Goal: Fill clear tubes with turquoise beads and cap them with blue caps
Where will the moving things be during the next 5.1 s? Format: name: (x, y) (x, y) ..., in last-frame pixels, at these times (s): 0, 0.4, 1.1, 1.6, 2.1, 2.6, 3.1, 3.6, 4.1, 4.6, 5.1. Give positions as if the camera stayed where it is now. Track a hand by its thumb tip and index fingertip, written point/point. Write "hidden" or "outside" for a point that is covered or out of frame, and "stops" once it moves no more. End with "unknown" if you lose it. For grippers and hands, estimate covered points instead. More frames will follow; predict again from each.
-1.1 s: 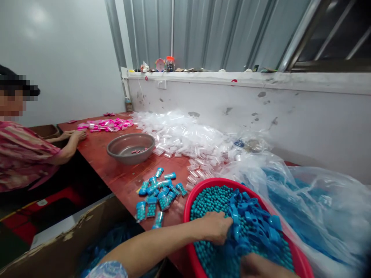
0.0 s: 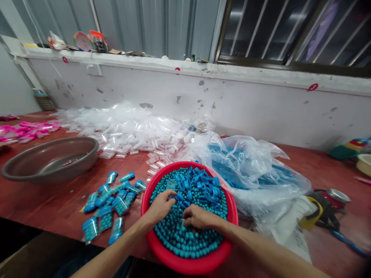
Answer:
clear plastic tube: (185, 223) (182, 218) (181, 217) (171, 217) (174, 214) (179, 213) (179, 212) (183, 215) (179, 215) (184, 211) (186, 214)
blue plastic cap: hidden hidden hidden hidden (190, 199) (188, 206) (191, 201) (186, 205) (181, 207) (186, 203) (186, 207)
left hand: (174, 201)/(178, 196) (178, 223)/(190, 210) (189, 215)/(186, 220) (178, 208)/(179, 206) (182, 206)/(180, 205) (185, 204)/(184, 203) (186, 206)/(184, 203) (189, 210)/(189, 204) (186, 207)/(185, 204) (187, 207)/(187, 197) (192, 211)/(193, 208)
right hand: (186, 224)/(185, 223) (188, 217)/(187, 217) (189, 221)/(185, 216) (181, 197)/(181, 198) (190, 193)/(188, 197) (202, 212)/(198, 212) (193, 204)/(193, 210) (191, 208)/(185, 202) (188, 214)/(179, 212) (185, 216)/(183, 197) (182, 234)/(183, 203)

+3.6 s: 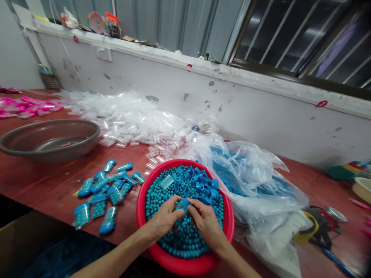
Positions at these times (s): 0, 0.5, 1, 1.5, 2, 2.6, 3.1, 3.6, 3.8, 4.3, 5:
clear plastic tube: (180, 213) (176, 213) (182, 210) (183, 213) (165, 209) hidden hidden hidden hidden hidden hidden
blue plastic cap: (184, 204) (179, 205) (185, 202) (184, 206) (168, 201) hidden hidden hidden hidden hidden hidden
clear plastic tube: (167, 182) (167, 182) (167, 182) (167, 182) (167, 182) (167, 182) (170, 187) (185, 201) (192, 208) (191, 211) (187, 213)
blue plastic cap: hidden hidden hidden hidden hidden hidden (187, 207) (212, 210) (214, 206) (198, 201) (193, 203)
left hand: (187, 210)/(187, 203) (184, 206)/(183, 203) (186, 206)/(186, 196) (191, 211)/(191, 207) (166, 203)/(169, 196) (155, 180)/(157, 174) (169, 194)/(170, 189) unknown
right hand: (189, 207)/(183, 201) (186, 214)/(177, 210) (183, 215)/(182, 195) (177, 233)/(182, 202) (175, 227)/(181, 194) (169, 206)/(169, 201) (189, 210)/(188, 209) (208, 197)/(205, 198) (211, 195)/(205, 194) (203, 201)/(198, 202) (200, 204)/(195, 215)

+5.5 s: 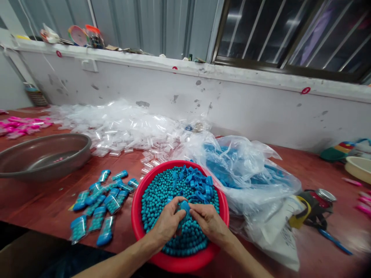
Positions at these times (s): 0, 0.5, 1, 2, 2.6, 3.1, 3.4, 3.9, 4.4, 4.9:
clear plastic tube: (181, 215) (182, 220) (184, 217) (182, 220) (182, 221) (179, 219) (179, 221) (176, 227) (170, 223) (180, 229)
blue plastic cap: (184, 206) (184, 210) (185, 208) (184, 208) (183, 210) (179, 207) (181, 208) (176, 215) (175, 213) (184, 220)
left hand: (187, 211)/(187, 201) (188, 210)/(187, 205) (188, 213)/(187, 202) (189, 214)/(189, 205) (190, 214)/(187, 209) (184, 208)/(183, 201) (184, 211)/(183, 203) (182, 218)/(179, 214) (176, 221)/(175, 213) (182, 228)/(185, 218)
right hand: (191, 210)/(186, 219) (192, 218)/(186, 219) (187, 221)/(182, 206) (176, 241)/(184, 200) (176, 243)/(178, 206) (174, 249)/(177, 200) (174, 242)/(176, 205) (167, 252)/(172, 211) (175, 250)/(178, 203) (187, 231)/(182, 212)

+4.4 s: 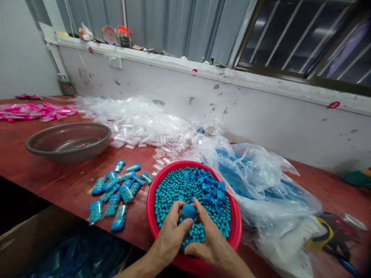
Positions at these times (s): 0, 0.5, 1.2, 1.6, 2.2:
clear plastic tube: (187, 220) (199, 226) (229, 252) outside (244, 274)
blue plastic cap: (190, 211) (201, 220) (238, 264) outside (261, 276)
left hand: (192, 219)/(190, 211) (198, 226)/(201, 218) (219, 256)/(235, 258) outside outside
right hand: (188, 248)/(193, 202) (203, 231)/(200, 211) (242, 270)/(243, 261) outside (300, 270)/outside

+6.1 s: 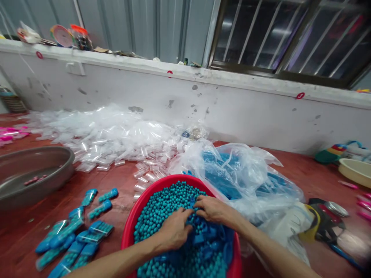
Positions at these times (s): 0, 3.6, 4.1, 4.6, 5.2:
bunch of clear plastic tubes: hidden hidden hidden (175, 188) (174, 205)

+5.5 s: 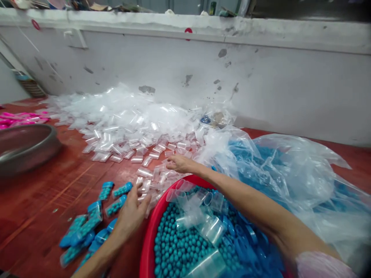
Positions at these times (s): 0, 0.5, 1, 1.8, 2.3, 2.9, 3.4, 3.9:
bunch of clear plastic tubes: (200, 212) (200, 212) (200, 212) (201, 211) (196, 209) (210, 230) (212, 234) (222, 255)
handful of clear plastic tubes: (159, 178) (168, 175) (181, 176) (205, 195) (197, 199) stops
left hand: (152, 193)/(146, 184) (168, 166)/(169, 167) (187, 172)/(183, 163) (203, 212)/(203, 198) (203, 248)/(204, 240) (201, 259)/(201, 256) outside/(217, 277) outside
right hand: (169, 168)/(167, 167) (160, 168)/(161, 166) (179, 156)/(175, 153) outside (227, 261)/(221, 257) (250, 256)/(245, 256) outside/(219, 275) outside

